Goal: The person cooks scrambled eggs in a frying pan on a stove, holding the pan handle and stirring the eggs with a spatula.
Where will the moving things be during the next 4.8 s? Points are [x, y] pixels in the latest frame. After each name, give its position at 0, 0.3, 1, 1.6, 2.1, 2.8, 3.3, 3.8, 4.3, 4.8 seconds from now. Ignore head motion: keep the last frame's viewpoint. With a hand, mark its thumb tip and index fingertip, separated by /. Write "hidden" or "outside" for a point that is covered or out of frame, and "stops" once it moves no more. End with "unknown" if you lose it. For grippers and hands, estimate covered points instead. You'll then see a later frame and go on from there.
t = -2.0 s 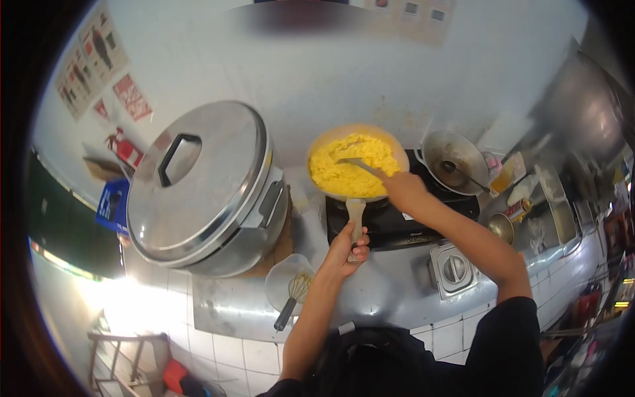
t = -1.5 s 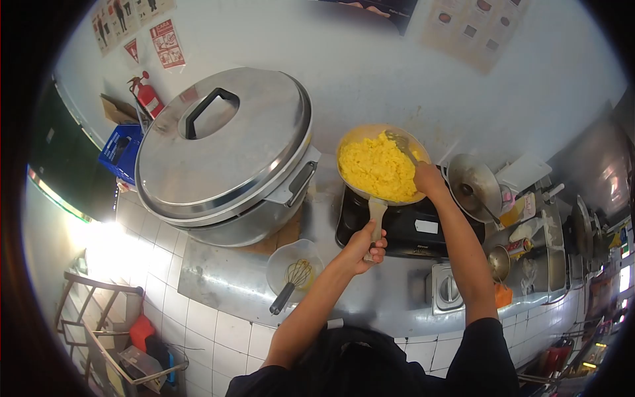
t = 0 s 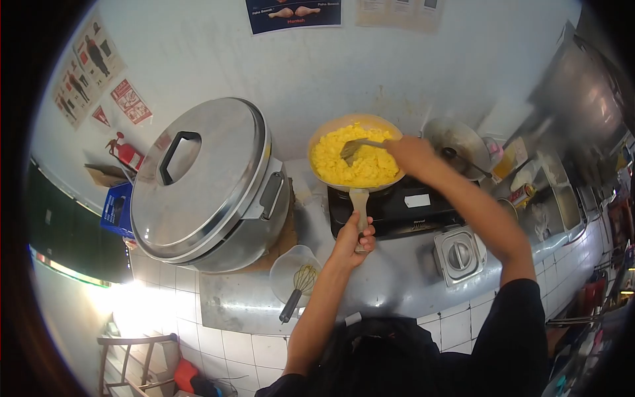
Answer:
grey slotted spatula: [365, 143] [391, 156] [373, 152] [371, 148] [380, 170] [383, 147] [381, 174] [380, 143] [364, 151] [378, 163]
right hand: [396, 153]/[388, 145] [415, 170]/[411, 160] [391, 178]/[389, 164] [387, 169]/[385, 156] [407, 187]/[403, 174] [411, 164]/[409, 155] [413, 184]/[404, 175] [417, 153]/[410, 145] [385, 172]/[374, 153] [404, 180]/[395, 166]

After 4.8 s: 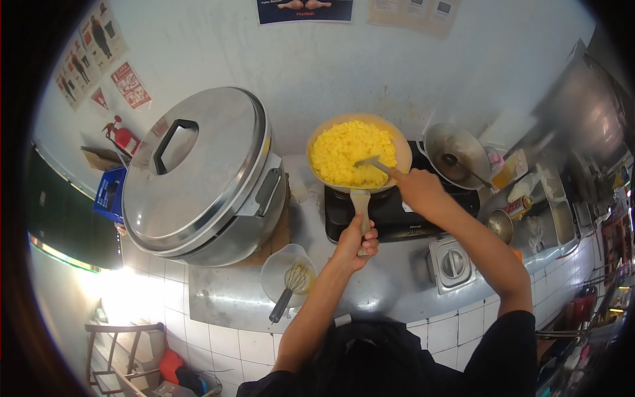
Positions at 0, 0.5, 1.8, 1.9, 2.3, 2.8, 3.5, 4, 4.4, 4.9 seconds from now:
grey slotted spatula: [380, 166] [362, 159] [380, 130] [379, 124] [342, 129] [366, 151] [368, 159] [363, 157] [380, 134] [366, 171]
right hand: [405, 186]/[396, 170] [383, 182]/[375, 164] [418, 147]/[412, 133] [411, 138]/[407, 128] [379, 121]/[365, 118] [408, 134]/[388, 136] [392, 183]/[391, 169] [386, 177]/[382, 168] [401, 152]/[399, 149] [404, 198]/[391, 178]

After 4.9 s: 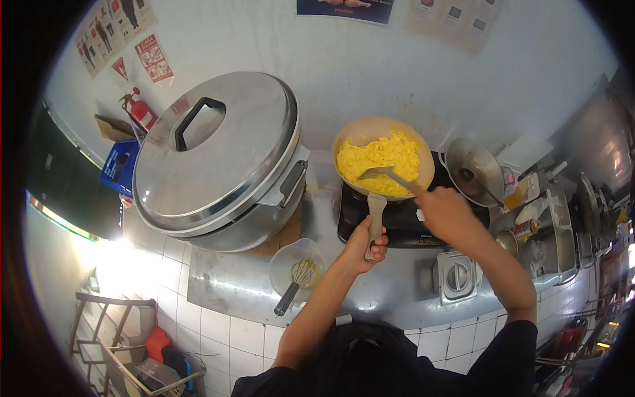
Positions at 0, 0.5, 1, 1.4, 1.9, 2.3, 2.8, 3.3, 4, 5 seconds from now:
grey slotted spatula: [393, 176] [399, 135] [422, 148] [395, 168] [428, 159] [391, 163] [393, 164] [405, 164] [423, 159] [410, 146]
right hand: [427, 207]/[417, 186] [425, 150]/[418, 142] [442, 172]/[437, 157] [421, 199]/[414, 177] [445, 173]/[444, 169] [409, 197]/[407, 176] [411, 195]/[404, 171] [423, 199]/[420, 172] [432, 182]/[433, 185] [439, 170]/[433, 153]

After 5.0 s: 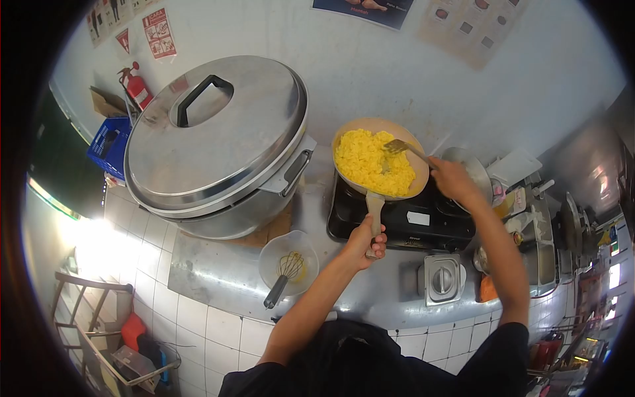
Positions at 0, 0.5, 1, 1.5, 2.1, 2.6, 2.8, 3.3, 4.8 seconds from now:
grey slotted spatula: [411, 149] [412, 161] [406, 166] [403, 161] [396, 161] [418, 189] [407, 164] [428, 183] [416, 136]
right hand: [437, 174]/[433, 157] [428, 186]/[422, 168] [420, 196]/[416, 179] [416, 189]/[414, 171] [415, 191]/[410, 174] [444, 215]/[435, 195] [423, 187]/[420, 171] [458, 194]/[449, 182] [436, 155]/[434, 148]

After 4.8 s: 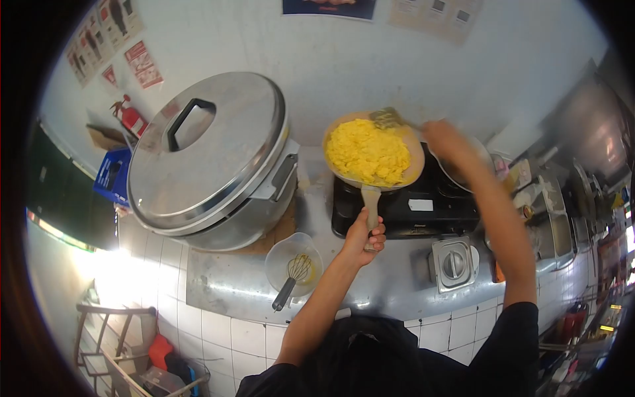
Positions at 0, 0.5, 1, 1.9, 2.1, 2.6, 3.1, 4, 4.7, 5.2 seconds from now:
grey slotted spatula: [402, 122] [415, 140] [376, 156] [399, 128] [374, 154] [372, 173] [393, 137] [381, 125] [394, 137] [381, 165]
right hand: [425, 138]/[422, 132] [439, 157]/[438, 155] [398, 182]/[394, 164] [417, 145]/[414, 139] [396, 176]/[390, 159] [398, 192]/[400, 187] [424, 135]/[423, 138] [408, 136]/[405, 129] [443, 146]/[430, 135] [417, 187]/[405, 168]

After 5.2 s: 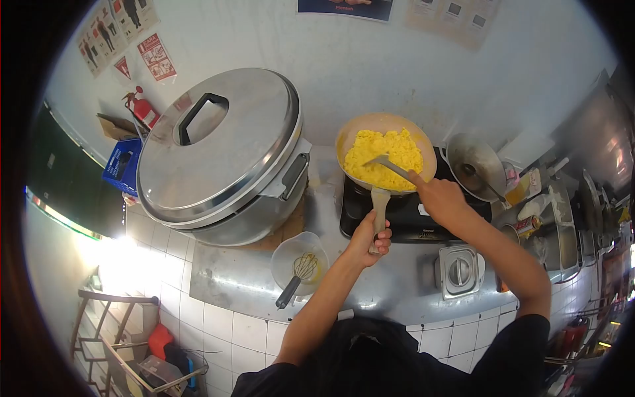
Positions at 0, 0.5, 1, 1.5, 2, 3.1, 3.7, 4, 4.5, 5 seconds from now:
grey slotted spatula: [393, 168] [392, 150] [390, 146] [421, 159] [408, 165] [426, 160] [416, 152] [389, 179] [422, 145] [427, 162]
right hand: [427, 192]/[417, 172] [413, 175]/[412, 160] [405, 171]/[404, 158] [439, 181]/[436, 167] [437, 189]/[432, 175] [455, 182]/[446, 167] [444, 178]/[437, 158] [417, 212]/[405, 187] [443, 162]/[441, 159] [456, 183]/[449, 170]

